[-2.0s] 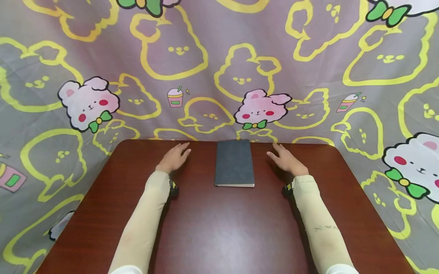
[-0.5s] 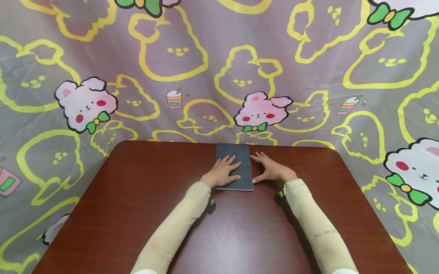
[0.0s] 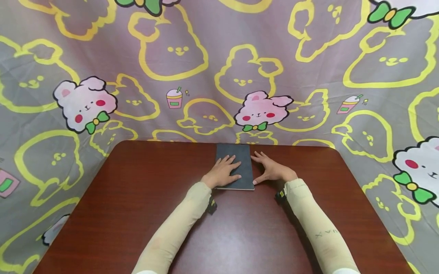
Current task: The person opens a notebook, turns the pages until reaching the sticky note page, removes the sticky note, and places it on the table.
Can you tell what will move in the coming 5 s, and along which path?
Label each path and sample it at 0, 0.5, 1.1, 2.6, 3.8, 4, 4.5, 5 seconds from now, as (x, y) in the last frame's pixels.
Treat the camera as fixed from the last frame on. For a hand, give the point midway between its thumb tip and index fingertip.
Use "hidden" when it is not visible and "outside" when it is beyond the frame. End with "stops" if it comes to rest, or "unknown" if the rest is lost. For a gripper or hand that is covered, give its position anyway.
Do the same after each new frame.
dark blue notebook with white pages: (234, 166) (234, 166) (234, 164) (230, 166) (217, 166) stops
left hand: (241, 170) (240, 170) (244, 168) (221, 144) (193, 167) (202, 167) (212, 166) (212, 166)

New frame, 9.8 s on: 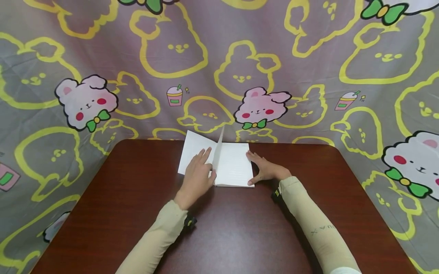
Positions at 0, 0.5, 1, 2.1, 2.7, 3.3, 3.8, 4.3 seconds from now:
left hand: (211, 171) (199, 162) (186, 168) (179, 182) (202, 163) unknown

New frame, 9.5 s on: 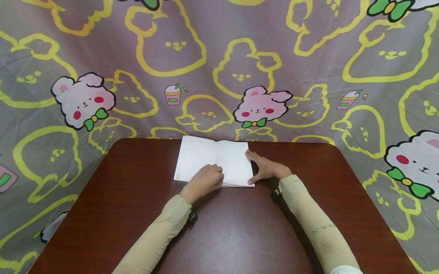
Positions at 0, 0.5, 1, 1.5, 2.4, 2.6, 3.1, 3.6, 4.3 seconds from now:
left hand: (219, 182) (213, 180) (209, 175) (200, 164) (183, 172) (178, 175) (176, 183) (175, 185) (206, 164)

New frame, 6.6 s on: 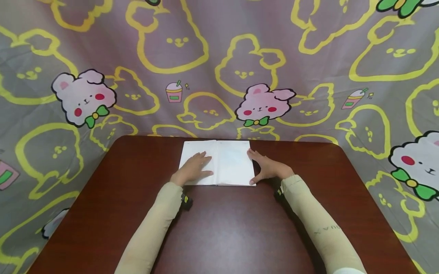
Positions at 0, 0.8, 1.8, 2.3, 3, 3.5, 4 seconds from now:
left hand: (211, 164) (228, 184) (225, 180) (219, 177) (214, 171) (203, 162) (196, 165)

